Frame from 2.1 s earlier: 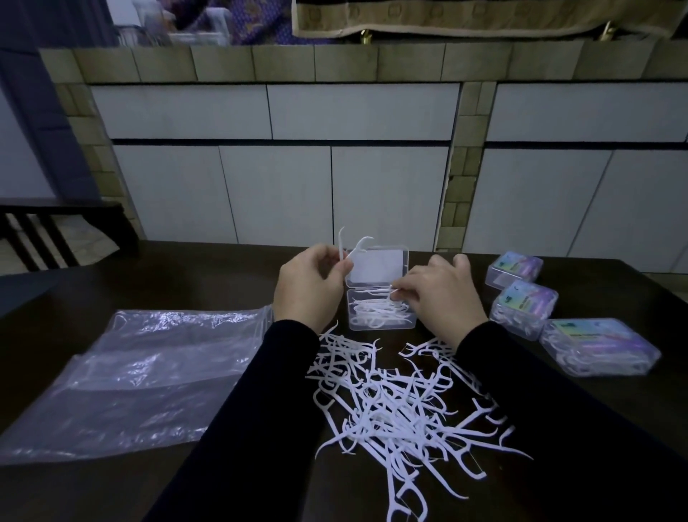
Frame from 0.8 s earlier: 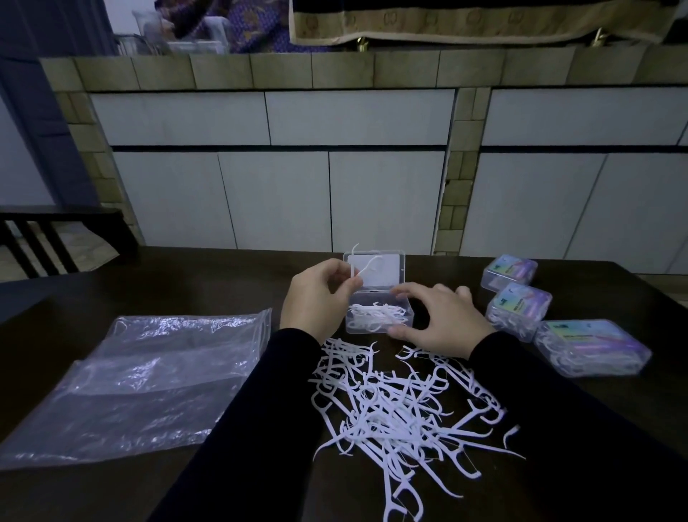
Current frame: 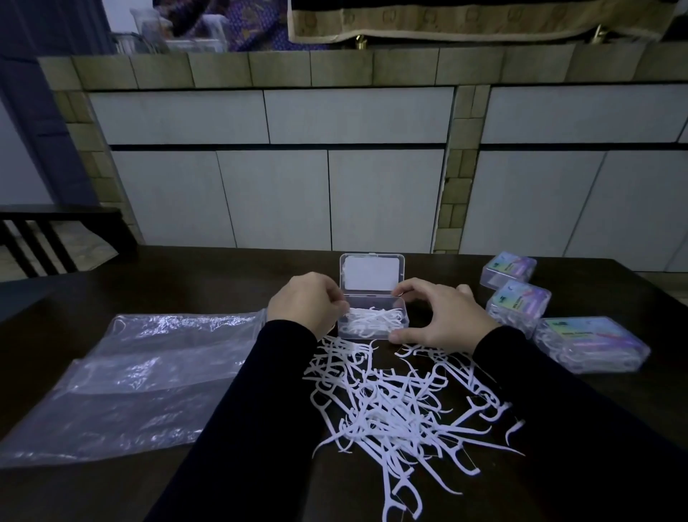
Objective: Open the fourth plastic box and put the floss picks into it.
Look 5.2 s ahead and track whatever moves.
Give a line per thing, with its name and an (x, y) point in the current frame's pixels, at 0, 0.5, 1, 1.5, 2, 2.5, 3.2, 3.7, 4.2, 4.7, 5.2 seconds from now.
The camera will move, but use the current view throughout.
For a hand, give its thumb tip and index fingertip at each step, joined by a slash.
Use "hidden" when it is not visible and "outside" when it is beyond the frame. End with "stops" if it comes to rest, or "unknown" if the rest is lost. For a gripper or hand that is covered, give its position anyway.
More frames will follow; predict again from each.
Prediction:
clear plastic floss box with pastel label: (373, 310) (381, 312) (379, 313) (386, 315) (388, 304) (388, 304) (388, 304) (388, 304) (388, 304) (386, 311) (378, 312)
small bunch of white floss picks: (363, 316) (382, 307) hidden hidden hidden hidden hidden hidden hidden hidden hidden
small bunch of white floss picks: hidden hidden hidden hidden (446, 345) (449, 345) (435, 323) (388, 273) (376, 252) (388, 301) (375, 312)
left hand: (348, 301)/(345, 306) (371, 294)/(383, 297) (360, 301)/(370, 317) (369, 300)/(381, 308) (458, 383)/(427, 330) (436, 349)/(427, 350) (413, 314)/(409, 324) (363, 260)/(359, 267) (364, 259)/(363, 267) (381, 299)/(379, 301) (359, 302)/(355, 293)
right hand: (382, 327)/(391, 287) (383, 330)/(392, 285) (387, 330)/(393, 287) (391, 332)/(394, 288) (468, 346)/(470, 315) (457, 351)/(458, 333) (455, 317)/(453, 315) (425, 292)/(421, 288) (375, 301)/(378, 271) (388, 329)/(393, 279) (384, 331)/(392, 284)

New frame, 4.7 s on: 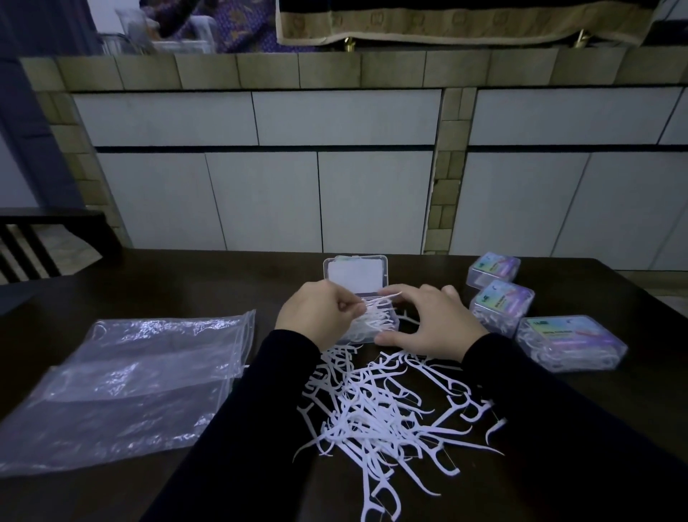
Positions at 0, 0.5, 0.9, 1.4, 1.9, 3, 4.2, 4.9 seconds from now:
clear plastic floss box with pastel label: (365, 313) (359, 314) (360, 315) (364, 308) (363, 315) (354, 304) stops
small bunch of white floss picks: (372, 302) (359, 314) (366, 317) (380, 317) (371, 319) hidden hidden hidden
small bunch of white floss picks: hidden hidden hidden hidden hidden (446, 349) (431, 356) (416, 327)
left hand: (365, 301)/(364, 303) (344, 304)/(339, 295) (345, 305)/(346, 313) (376, 311)/(375, 306) (383, 318)/(386, 309) (457, 377)/(439, 343) (422, 360)/(411, 355) (401, 317)/(396, 321)
right hand: (372, 330)/(378, 281) (368, 332)/(377, 285) (369, 331)/(377, 283) (367, 334)/(374, 286) (367, 333)/(374, 287) (432, 324)/(428, 293) (441, 358)/(436, 343) (430, 319)/(425, 311)

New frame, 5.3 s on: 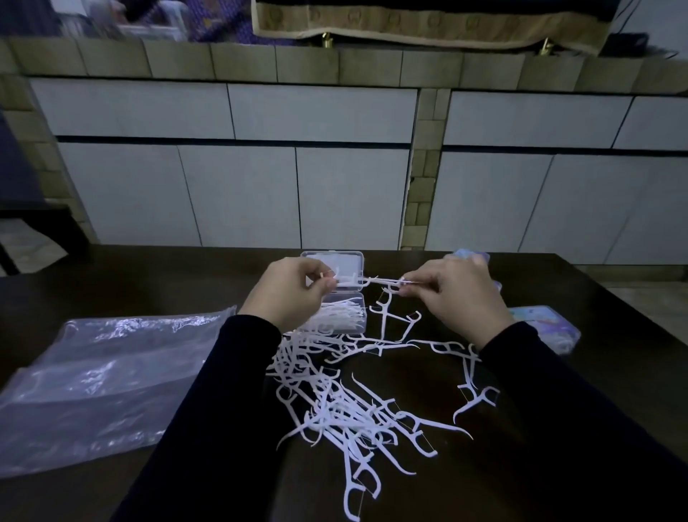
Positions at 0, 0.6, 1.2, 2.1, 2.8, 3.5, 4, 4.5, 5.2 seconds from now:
small bunch of white floss picks: (371, 283) (320, 247) (335, 279) (358, 305) (356, 307) (333, 310) (349, 309) hidden hidden
left hand: (335, 276)/(334, 283) (298, 239)/(300, 245) (325, 267)/(326, 270) (357, 302)/(352, 300) (341, 303)/(353, 298) (303, 298)/(320, 304) (342, 291)/(343, 284) (354, 297)/(359, 293) (271, 313)/(260, 306)
right hand: (397, 278)/(394, 270) (345, 263)/(344, 258) (343, 301)/(352, 284) (344, 319)/(355, 278) (346, 319)/(356, 274) (348, 319)/(357, 276) (347, 320)/(356, 274) (346, 320)/(353, 275) (375, 316)/(379, 304)

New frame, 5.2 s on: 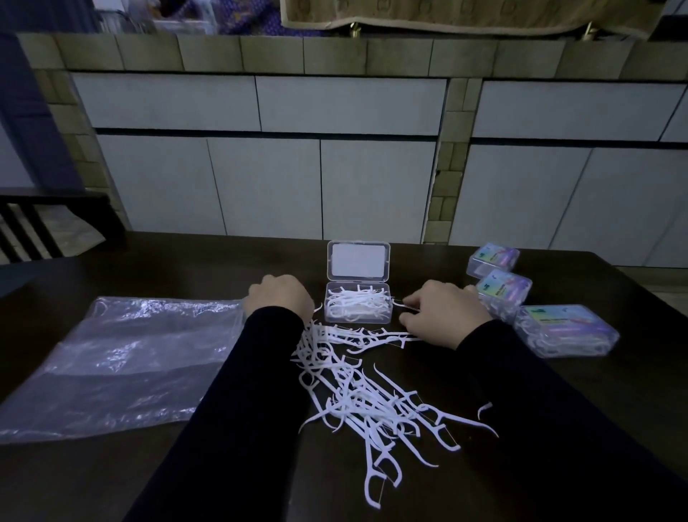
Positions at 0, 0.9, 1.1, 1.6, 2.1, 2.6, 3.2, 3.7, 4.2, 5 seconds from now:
clear plastic floss box with pastel label: (358, 294) (358, 294) (358, 294) (358, 294) (358, 294) (358, 294) (372, 285) (365, 288) (364, 266) (358, 290)
small bunch of white floss picks: hidden (351, 335) (351, 335) (346, 332) (352, 294) (350, 244) (370, 250) (367, 293) hidden hidden
left hand: (295, 301)/(284, 295) (323, 312)/(306, 320) (346, 324)/(310, 319) (323, 328)/(309, 326) (325, 298)/(318, 308) (339, 252)/(341, 260) (361, 256)/(361, 263) (362, 280)/(361, 281) (385, 290)/(397, 283) (352, 301)/(335, 276)
right hand: (399, 308)/(402, 297) (380, 348)/(378, 333) (359, 345)/(356, 317) (369, 340)/(364, 328) (386, 287)/(384, 283) (372, 278)/(373, 262) (375, 303)/(391, 261) (373, 306)/(386, 268) stops

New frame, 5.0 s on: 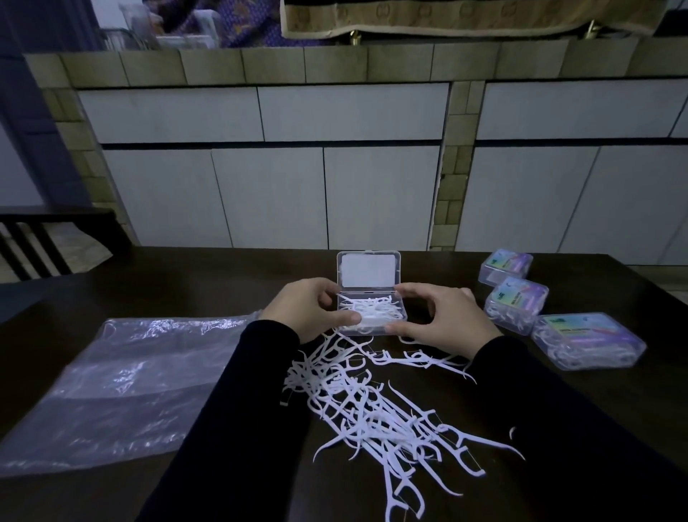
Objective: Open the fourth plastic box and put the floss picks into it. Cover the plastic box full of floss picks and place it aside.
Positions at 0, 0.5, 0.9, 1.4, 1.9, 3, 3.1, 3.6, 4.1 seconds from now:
clear plastic floss box with pastel label: (370, 305) (368, 305) (368, 306) (367, 305) (369, 308) (385, 302) (383, 302) (349, 289) (349, 289)
white floss pick: hidden (352, 299) (354, 280) (357, 296) hidden hidden hidden hidden hidden
left hand: (363, 314)/(344, 288) (333, 290)/(333, 285) (329, 274)/(332, 279) (336, 286)/(336, 288) (361, 274)/(354, 243) (371, 306)/(372, 293) (371, 305)/(372, 293) (482, 258)/(482, 249) (510, 256)/(502, 258)
right hand: (383, 320)/(396, 280) (381, 322)/(392, 282) (382, 323)/(393, 281) (379, 313)/(394, 268) (384, 325)/(398, 276) (391, 314)/(405, 273) (391, 314)/(404, 271) (523, 243)/(524, 232) (529, 270)/(526, 259)

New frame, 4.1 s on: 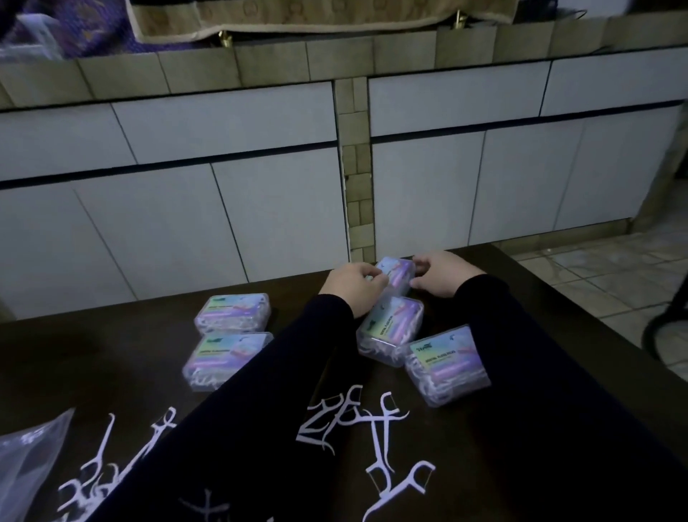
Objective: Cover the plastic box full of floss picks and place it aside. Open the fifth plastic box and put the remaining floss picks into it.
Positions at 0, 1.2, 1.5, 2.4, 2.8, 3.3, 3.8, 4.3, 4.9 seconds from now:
clear plastic floss box with pastel label: (394, 276) (296, 345) (271, 358) (284, 352) (282, 351) (283, 350) (293, 341) (291, 346) (296, 353)
left hand: (384, 272)/(382, 272) (293, 366)/(284, 356) (262, 387)/(248, 346) (271, 356)/(261, 347) (269, 344)/(263, 350) (290, 347)/(259, 350) (284, 331)/(258, 336) (297, 340)/(260, 350) (304, 335)/(290, 322)
right hand: (411, 281)/(411, 266) (304, 333)/(313, 313) (284, 370)/(294, 339) (271, 376)/(293, 320) (273, 368)/(274, 340) (277, 373)/(282, 332) (279, 360)/(283, 348) (285, 368)/(292, 334) (284, 392)/(285, 347)

